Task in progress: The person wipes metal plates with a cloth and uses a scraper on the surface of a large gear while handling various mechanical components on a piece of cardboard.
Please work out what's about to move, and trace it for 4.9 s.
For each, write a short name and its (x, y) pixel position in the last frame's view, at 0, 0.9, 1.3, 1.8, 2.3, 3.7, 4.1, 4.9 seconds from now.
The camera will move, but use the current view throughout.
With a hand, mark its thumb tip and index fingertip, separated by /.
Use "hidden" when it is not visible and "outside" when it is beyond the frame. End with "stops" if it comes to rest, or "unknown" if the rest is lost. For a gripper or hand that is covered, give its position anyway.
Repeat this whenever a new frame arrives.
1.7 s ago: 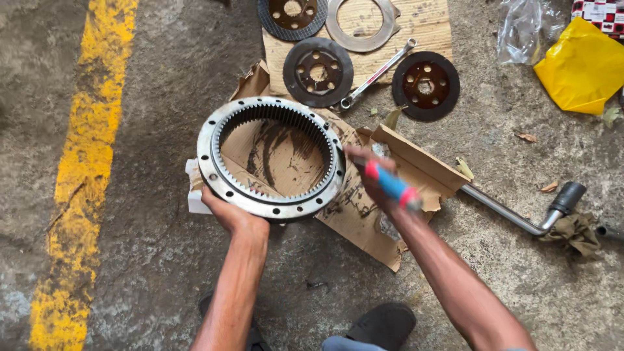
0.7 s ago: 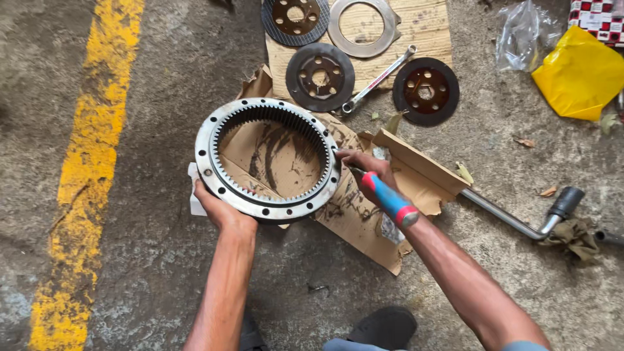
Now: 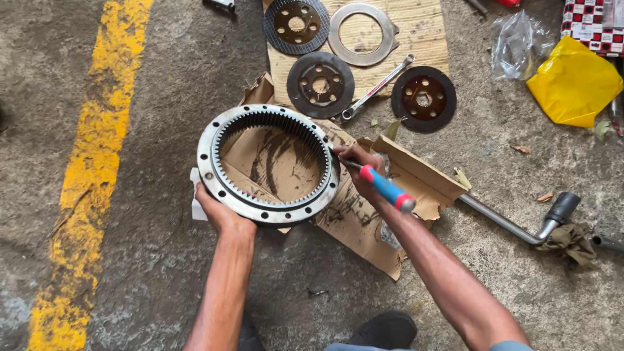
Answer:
large steel ring gear: (268, 165) (267, 169) (267, 165) (267, 165) (272, 166) (300, 173) (299, 174) (303, 171)
scraper with blue and red handle: (372, 177) (384, 111) (368, 105) (374, 130) (372, 151) (411, 153) (417, 150) (388, 162)
left hand: (198, 184)/(218, 163) (195, 188)/(215, 165) (196, 183)/(217, 165) (197, 187)/(217, 166) (209, 192)/(228, 172) (257, 220)/(278, 195) (260, 223)/(281, 200) (275, 219)/(299, 205)
right hand: (341, 161)/(341, 161) (347, 133)/(349, 129) (345, 136)/(347, 131) (347, 158)/(350, 150) (344, 177)/(348, 170) (377, 182)/(385, 174) (379, 183)/(385, 175) (346, 191)/(359, 179)

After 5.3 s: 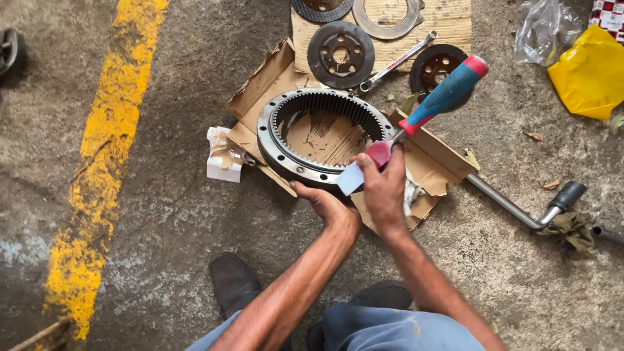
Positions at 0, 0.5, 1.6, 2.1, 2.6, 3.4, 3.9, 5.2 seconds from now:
large steel ring gear: (326, 139) (327, 138) (307, 133) (302, 128) (299, 130) (267, 119) stops
scraper with blue and red handle: (410, 126) (429, 123) (298, 144) (273, 104) (267, 41) (385, 68) (328, 58) (389, 81)
left hand: (296, 183)/(318, 167) (296, 183)/(318, 166) (263, 173)/(281, 156) (250, 158)/(264, 148) (237, 157)/(253, 144) (188, 98)/(222, 114) (199, 95)/(216, 114) (198, 92)/(218, 116)
right hand: (366, 155)/(374, 148) (371, 152)/(381, 149) (256, 145)/(239, 133) (237, 100)/(220, 90) (253, 59)/(249, 52) (344, 83)/(340, 76) (312, 64)/(307, 59) (340, 69)/(338, 59)

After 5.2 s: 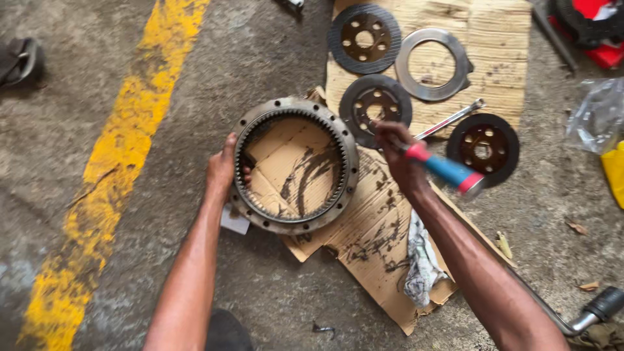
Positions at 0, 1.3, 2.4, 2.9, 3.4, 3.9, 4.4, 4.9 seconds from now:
scraper with blue and red handle: (427, 159) (415, 158) (409, 153) (393, 129) (398, 124) (383, 107) (364, 90) (376, 88)
right hand: (378, 137)/(377, 127) (384, 133)/(389, 130) (379, 123)/(384, 120) (361, 105)/(364, 102) (361, 101)/(364, 100) (349, 91)/(352, 89) (324, 84)/(327, 81) (327, 81)/(329, 80)

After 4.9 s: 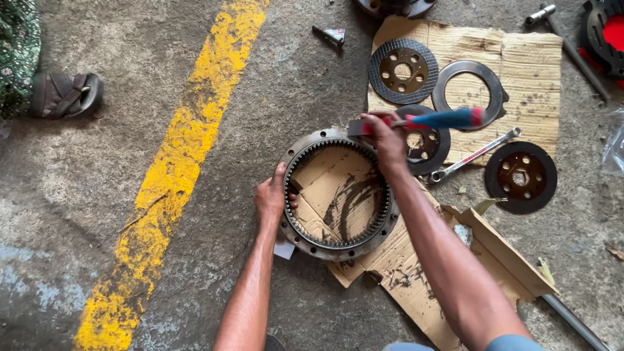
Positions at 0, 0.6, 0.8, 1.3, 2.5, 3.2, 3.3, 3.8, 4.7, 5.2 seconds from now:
large steel ring gear: (337, 194) (336, 193) (336, 195) (338, 196) (357, 188) (418, 211) (431, 215) (452, 229) (451, 209) (444, 215)
scraper with blue and red handle: (413, 122) (441, 148) (461, 184) (477, 226) (484, 309) (569, 322) (577, 309) (583, 327) stops
stained white cloth: (462, 237) (462, 237) (462, 237) (462, 237) (462, 237) (462, 237) (462, 237) (458, 262) (430, 180) (457, 200)
left hand: (281, 164)/(291, 185) (281, 163)/(290, 184) (282, 164)/(291, 185) (288, 164)/(295, 184) (302, 157)/(312, 169) (430, 192)/(384, 180) (456, 201)/(406, 177) (491, 218)/(449, 198) (459, 187)/(438, 179) (448, 173)/(443, 175)
right hand: (363, 115)/(365, 114) (397, 134)/(397, 132) (415, 162)/(417, 161) (421, 213)/(421, 210) (419, 265)/(417, 258) (489, 294)/(481, 292) (523, 300)/(526, 307) (481, 307)/(475, 294) (476, 210)/(456, 201) (500, 239)/(496, 220)

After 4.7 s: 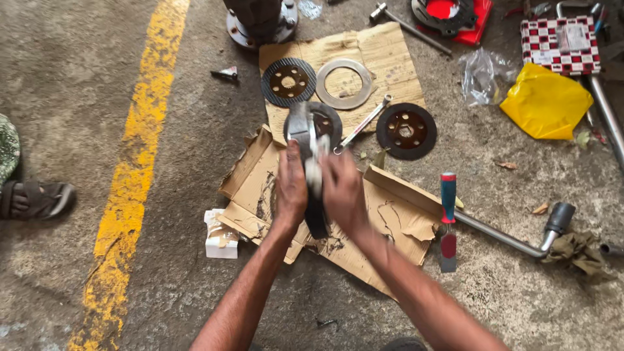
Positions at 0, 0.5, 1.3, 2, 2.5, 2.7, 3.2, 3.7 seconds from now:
large steel ring gear: (307, 171) (308, 179) (300, 166) (294, 168) (309, 164) (307, 162) (315, 168) (314, 172)
stained white cloth: (316, 164) (331, 170) (319, 173) (360, 196) (368, 210) (385, 204) (467, 247) (446, 261)
left hand: (289, 148)/(302, 156) (286, 143)/(303, 151) (273, 141)/(291, 149) (268, 129)/(287, 153) (325, 139)/(306, 134) (320, 138)/(303, 130) (332, 142)/(317, 132) (330, 141)/(314, 133)
right hand: (326, 167)/(318, 167) (341, 179)/(340, 168) (324, 167)/(324, 163) (365, 187)/(362, 185) (371, 194)/(373, 191) (402, 183)/(401, 190) (473, 216)/(478, 215) (364, 264)/(359, 246)

